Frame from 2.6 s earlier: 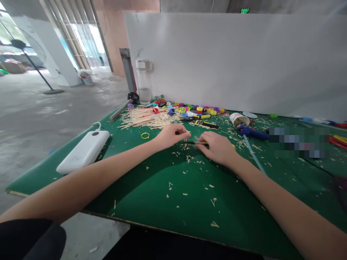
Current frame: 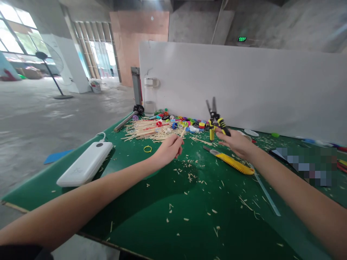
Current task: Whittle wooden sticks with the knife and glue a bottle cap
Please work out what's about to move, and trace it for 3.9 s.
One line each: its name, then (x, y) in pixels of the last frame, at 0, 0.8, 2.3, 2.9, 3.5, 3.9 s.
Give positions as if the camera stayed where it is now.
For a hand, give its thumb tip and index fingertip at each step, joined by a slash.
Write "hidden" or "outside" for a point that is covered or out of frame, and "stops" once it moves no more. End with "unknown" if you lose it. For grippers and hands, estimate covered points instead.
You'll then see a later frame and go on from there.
black and yellow pliers: (215, 121) (213, 138) (204, 151) (203, 152) (201, 151) (205, 152)
short wooden stick: (183, 133) (197, 144) (190, 135) (191, 134) (192, 138) (196, 141)
left hand: (181, 139)/(182, 146) (195, 149)/(196, 156) (192, 141)/(187, 150) (191, 140)/(193, 149) (194, 143)/(187, 155) (196, 147)/(186, 158)
right hand: (217, 133)/(213, 131) (216, 162)/(209, 140) (210, 180)/(208, 144) (208, 180)/(206, 144) (201, 175)/(205, 145) (209, 179)/(199, 157)

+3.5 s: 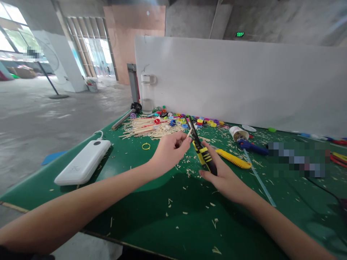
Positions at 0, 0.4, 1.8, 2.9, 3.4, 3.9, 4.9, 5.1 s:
black and yellow pliers: (199, 147) (203, 147) (220, 138) (206, 150) (206, 151) (205, 149) (204, 148) (213, 142)
left hand: (191, 139)/(185, 150) (193, 142)/(184, 153) (190, 135)/(188, 142) (191, 137)/(190, 147) (190, 139)/(188, 148) (189, 137)/(188, 146) (185, 135)/(183, 147) (184, 137)/(181, 148)
right hand: (200, 170)/(203, 141) (207, 174)/(197, 153) (210, 158)/(210, 148) (203, 170)/(198, 153) (204, 170)/(199, 148) (202, 163)/(203, 162) (207, 167)/(204, 163) (210, 162)/(207, 157)

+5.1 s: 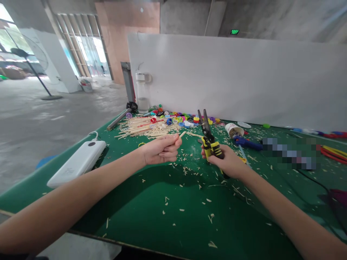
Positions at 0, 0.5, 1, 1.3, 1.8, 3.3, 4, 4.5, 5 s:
yellow utility knife: (240, 160) (240, 160) (240, 160) (240, 160) (240, 160) (194, 162) (193, 161) (198, 158) (198, 159)
black and yellow pliers: (208, 139) (211, 137) (217, 135) (217, 126) (210, 129) (213, 132) stops
short wooden stick: (182, 135) (183, 144) (186, 150) (184, 151) (180, 151) (180, 156) (184, 157) (179, 154) (178, 155)
left hand: (179, 134)/(176, 146) (180, 140)/(185, 144) (183, 148)/(185, 147) (182, 147)/(182, 148) (181, 149)/(183, 147) (185, 149)/(181, 154) (188, 154)/(185, 158) (181, 148)/(180, 152) (180, 148)/(181, 151)
right hand: (205, 158)/(203, 154) (204, 151)/(203, 148) (207, 148)/(208, 144) (208, 135)/(217, 122) (208, 130)/(216, 126) (194, 164)/(197, 165) (190, 162)/(194, 164) (193, 160)/(196, 160) (194, 160)/(194, 158)

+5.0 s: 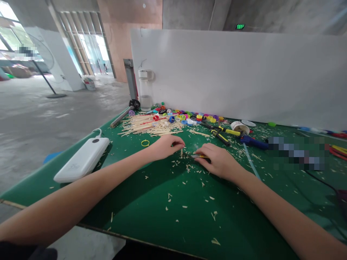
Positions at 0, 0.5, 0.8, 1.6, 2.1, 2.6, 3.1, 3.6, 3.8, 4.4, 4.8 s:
yellow utility knife: (202, 157) (201, 157) (198, 156) (198, 158) (197, 160) (201, 158) (201, 159) (198, 156) (193, 154) (203, 157) (202, 156)
left hand: (183, 146)/(184, 149) (189, 151)/(191, 155) (183, 147)/(186, 151) (181, 149)/(186, 151) (180, 148)/(186, 153) (180, 150)/(185, 152) (184, 150)/(184, 148) (186, 151)/(187, 150) (184, 150)/(185, 150) stops
right hand: (197, 158)/(198, 156) (193, 159)/(196, 160) (192, 159)/(196, 159) (194, 159)/(198, 161) (191, 161)/(197, 162) (195, 158)/(200, 159) (196, 159)/(201, 160) (193, 157)/(198, 158) (189, 158)/(192, 159) (199, 158)/(197, 157) (197, 157)/(197, 158)

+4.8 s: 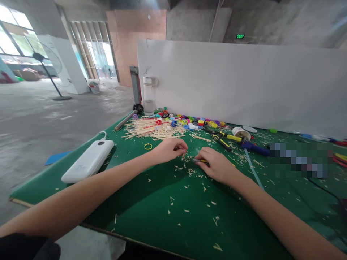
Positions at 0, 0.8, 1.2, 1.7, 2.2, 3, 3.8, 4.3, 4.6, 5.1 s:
yellow utility knife: (204, 161) (198, 161) (202, 159) (199, 159) (198, 158) (200, 158) (197, 160) (202, 159) (201, 159) (197, 158)
right hand: (199, 162)/(199, 163) (192, 162)/(195, 163) (197, 159)/(200, 161) (195, 160)/(197, 161) (194, 159)/(197, 161) (194, 160)/(197, 161) (190, 161)/(193, 162) (196, 161)/(200, 162) (196, 160)/(200, 161) (192, 159)/(196, 160)

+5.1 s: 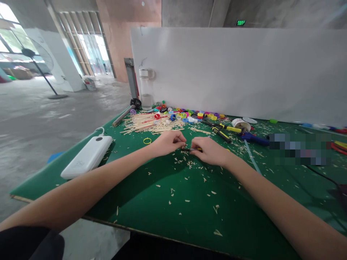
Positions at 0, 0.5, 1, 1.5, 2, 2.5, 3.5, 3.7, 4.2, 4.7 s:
yellow utility knife: (196, 149) (195, 149) (196, 152) (202, 151) (201, 150) (202, 152) (201, 155) (202, 151) (202, 151) (196, 150)

